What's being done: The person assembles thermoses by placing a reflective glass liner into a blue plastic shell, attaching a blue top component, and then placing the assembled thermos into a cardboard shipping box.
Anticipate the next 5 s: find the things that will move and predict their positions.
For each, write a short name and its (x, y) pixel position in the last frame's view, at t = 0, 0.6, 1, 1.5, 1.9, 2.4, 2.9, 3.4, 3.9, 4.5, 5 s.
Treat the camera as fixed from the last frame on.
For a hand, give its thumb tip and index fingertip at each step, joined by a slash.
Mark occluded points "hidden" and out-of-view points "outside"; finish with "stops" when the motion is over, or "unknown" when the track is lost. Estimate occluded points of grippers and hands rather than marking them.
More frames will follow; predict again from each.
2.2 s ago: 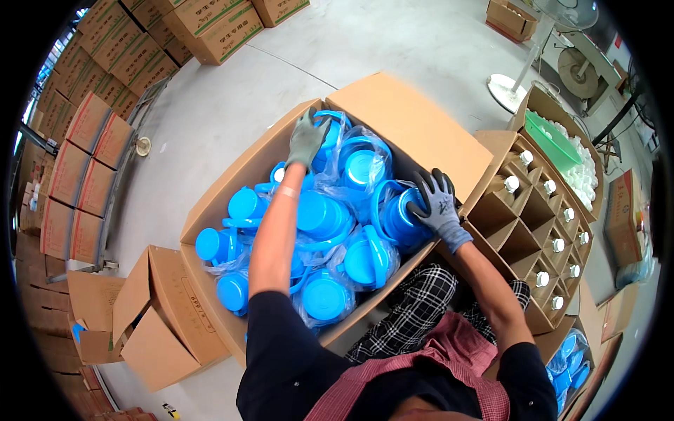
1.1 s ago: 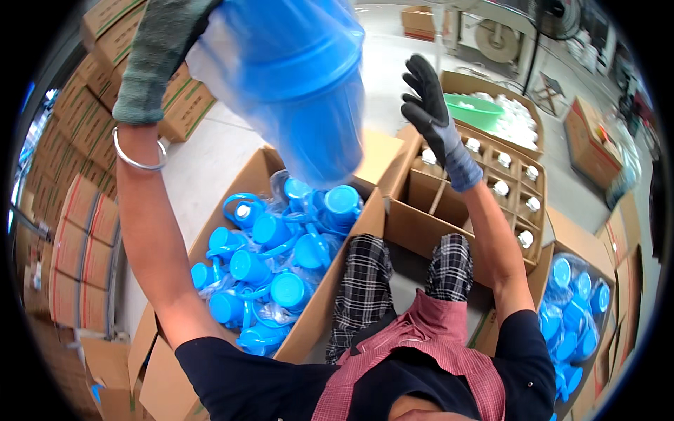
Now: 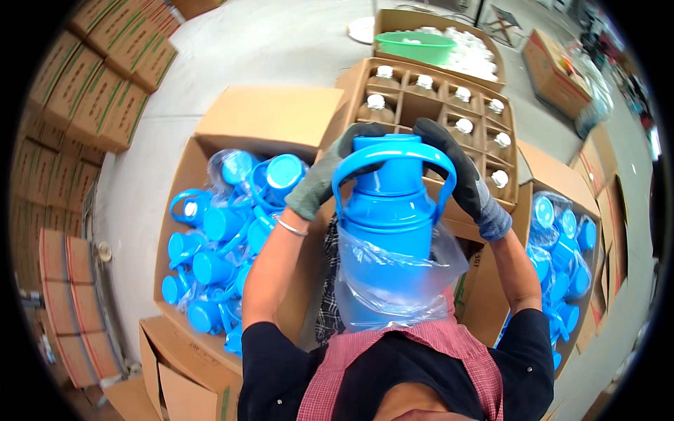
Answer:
blue thermos shell in clear plastic bag: (388, 258) (387, 259) (379, 254) (379, 254) (377, 257) (384, 248) (381, 239) (381, 210) stops
blue thermos cup lid: (390, 160) (344, 129) (277, 161) (187, 210) (192, 208) stops
blue thermos shoulder top: (390, 205) (376, 185) (364, 176) (364, 176) (370, 174) (384, 166) (377, 155) (356, 112) (335, 114) (264, 149) (274, 123)
silver glass liner with white stopper: (375, 109) (375, 109) (375, 109) (375, 109) (375, 109) (375, 109) (375, 109) (380, 106) (377, 105) (413, 80) (383, 138)
left hand: (384, 161)/(386, 126) (357, 133)/(308, 96) (264, 183)/(249, 158) (198, 213)/(183, 213) (336, 159)/(343, 142) (342, 150)/(349, 133) (355, 158)/(349, 130) (367, 145)/(333, 84) (350, 144)/(295, 96) (232, 161)/(239, 147) (242, 130)/(253, 118)
right hand: (458, 155)/(430, 126) (386, 111)/(363, 103) (339, 102)/(330, 98) (405, 126)/(391, 121) (381, 157)/(378, 125) (399, 160)/(395, 120) (395, 154)/(393, 122) (379, 107)/(381, 88) (377, 99)/(379, 82) outside (377, 72)/(370, 57)

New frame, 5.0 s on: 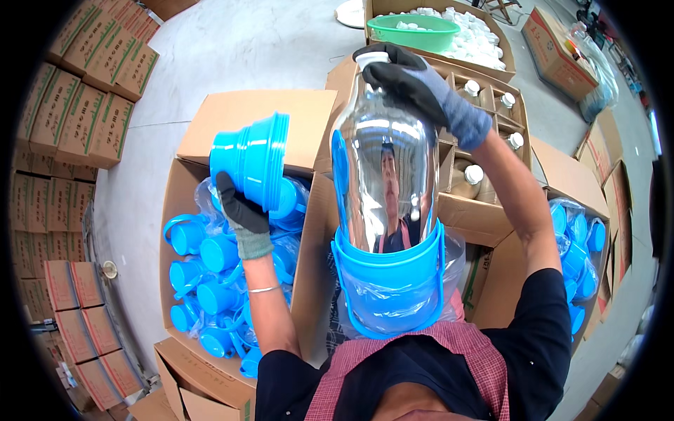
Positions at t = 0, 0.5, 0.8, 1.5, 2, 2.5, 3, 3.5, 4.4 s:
blue thermos shell in clear plastic bag: (390, 289) (390, 289) (393, 284) (392, 289) (392, 298) (395, 306) (428, 336) (446, 337) (433, 339)
blue thermos shoulder top: (253, 161) (335, 129) (381, 192) (384, 209) (381, 215) (388, 226) (466, 277) (479, 293) (475, 263)
silver glass liner with white stopper: (385, 174) (384, 219) (382, 205) (378, 172) (372, 179) (382, 188) (496, 270) (516, 287) hidden
left hand: (217, 174)/(229, 153) (289, 113)/(317, 101) (363, 172)/(359, 136) (352, 220)/(342, 188) (363, 226)/(337, 186) (351, 231)/(349, 207) (386, 222)/(393, 198) (407, 335)/(403, 291) (460, 371)/(472, 322)
right hand: (373, 86)/(362, 66) (413, 133)/(408, 123) (401, 162)/(382, 141) (399, 191)/(382, 156) (402, 196)/(372, 163) (406, 213)/(372, 178) (491, 371)/(580, 275) (496, 347)/(545, 300) (468, 238)/(468, 213)

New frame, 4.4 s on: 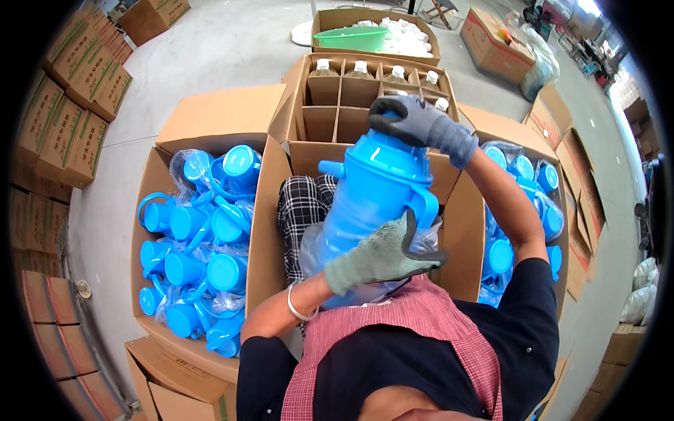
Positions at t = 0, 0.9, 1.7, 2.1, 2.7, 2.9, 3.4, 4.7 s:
blue thermos shell in clear plastic bag: (371, 221) (367, 232) (354, 236) (364, 238) (349, 227) (353, 196) (163, 170) (183, 192)
blue thermos shoulder top: (392, 153) (390, 160) (326, 162) (294, 213) (288, 232) (285, 241) (197, 202) (175, 180)
silver glass liner with white stopper: hidden (403, 122) (324, 130) hidden hidden hidden (201, 214) (165, 173)
left hand: (414, 260)/(407, 203) (348, 258)/(338, 199) (372, 234)/(377, 229) (291, 201)/(296, 189) (308, 201)/(316, 194) (282, 202)/(287, 196) (193, 216)/(189, 199) (220, 196)/(199, 179)
right hand: (374, 126)/(375, 117) (401, 160)/(369, 118) (332, 159)/(323, 116) (426, 197)/(408, 174) (414, 210)/(378, 200) (400, 166)/(369, 129) (199, 219)/(171, 171) (226, 190)/(219, 181)

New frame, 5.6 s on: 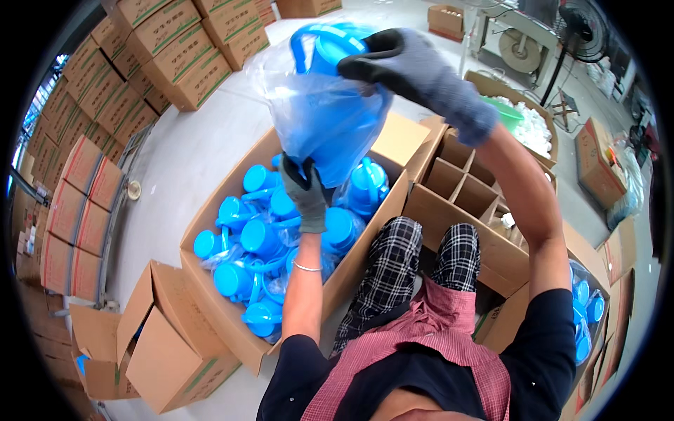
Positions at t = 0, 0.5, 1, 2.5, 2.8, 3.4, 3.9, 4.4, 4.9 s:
blue thermos shell in clear plastic bag: (329, 126) (447, 252) (452, 264) (454, 269) (454, 269) (460, 246) (438, 262) (419, 283) (419, 283)
blue thermos cup lid: (337, 51) (457, 117) (460, 159) (293, 147) stops
blue thermos shoulder top: (332, 82) (462, 181) (462, 206) (465, 211) (464, 212) (469, 197) (469, 168) (448, 150) (405, 154)
silver glass liner with white stopper: (460, 132) (460, 132) (460, 132) (460, 132) (460, 132) (460, 132) (460, 132) (459, 136) (475, 110)
left hand: (309, 161)/(287, 150) (408, 157)/(414, 145) (465, 156)/(455, 142) (462, 184)/(461, 182) (447, 178)/(454, 178) (440, 163)/(446, 168) (467, 186)/(464, 150) (441, 172)/(439, 153) (386, 155)/(380, 161)
right hand: (343, 72)/(355, 73) (537, 152)/(534, 101) (471, 148)/(472, 138) (477, 215)/(479, 186) (479, 199)/(487, 176) (479, 203)/(485, 172) (472, 184)/(471, 143) (453, 134)/(459, 121) (480, 96)/(485, 83)

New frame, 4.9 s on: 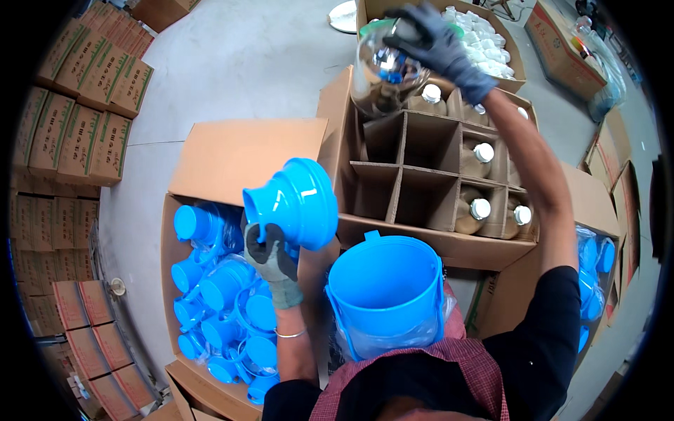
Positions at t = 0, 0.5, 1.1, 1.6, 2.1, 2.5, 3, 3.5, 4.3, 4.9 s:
blue thermos shell in clear plastic bag: (386, 300) (386, 300) (386, 300) (386, 300) (386, 300) (386, 300) (386, 300) (384, 314) (390, 315) (390, 322)
blue thermos shoulder top: (295, 205) (258, 236) (267, 219) (310, 216) (348, 189) (342, 198) (360, 202) (390, 270) (394, 269) (393, 275)
silver glass liner with white stopper: (388, 72) (464, 178) (399, 231) (393, 276) (391, 270) (391, 270) (391, 270) (383, 215) (387, 215) (384, 222)
left hand: (269, 225)/(269, 227) (235, 255)/(235, 248) (241, 232)/(240, 225) (263, 208)/(264, 173) (305, 164)/(311, 134) (283, 169)/(319, 149) (307, 168)/(335, 150) (359, 239)/(368, 201) (371, 255)/(366, 215) (363, 272)/(369, 243)

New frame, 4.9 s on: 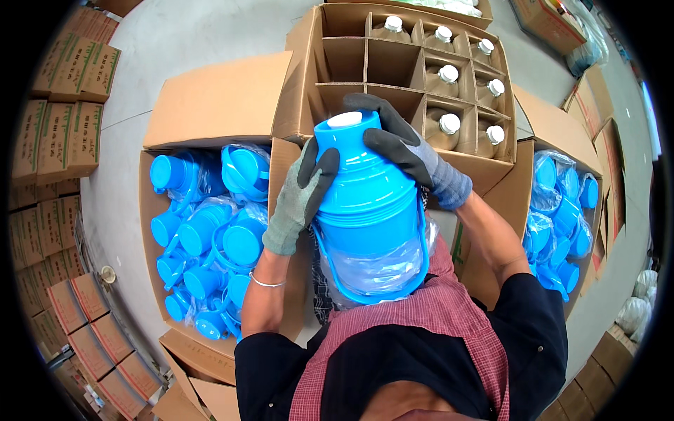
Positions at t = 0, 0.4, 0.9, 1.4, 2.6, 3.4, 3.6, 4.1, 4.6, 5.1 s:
blue thermos shell in clear plastic bag: (373, 253) (374, 255) (388, 288) (409, 275) (413, 309) (400, 302) (405, 290) (390, 280) (396, 289) (384, 330)
blue thermos shoulder top: (358, 163) (356, 163) (393, 198) (444, 205) (458, 257) (438, 247) (440, 223) (407, 211) (417, 229) (393, 293)
silver glass liner with white stopper: (345, 121) (344, 123) (397, 138) (465, 143) hidden hidden hidden hidden hidden hidden
left hand: (330, 176)/(333, 144) (336, 173)/(313, 135) (350, 174)/(357, 170) (417, 323)/(422, 279) (431, 358)/(440, 314) (398, 334)/(408, 301) (403, 314)/(409, 281) (456, 324)/(439, 266) (409, 332)/(412, 293) (349, 347)/(371, 355)
right hand: (369, 135)/(352, 104) (368, 143)/(350, 107) (421, 237)/(384, 100) (441, 184)/(451, 117) (453, 230)/(443, 170) (432, 233)/(408, 167) (428, 198)/(419, 165) (378, 177)/(382, 139) (397, 193)/(389, 164) (376, 294)/(341, 242)

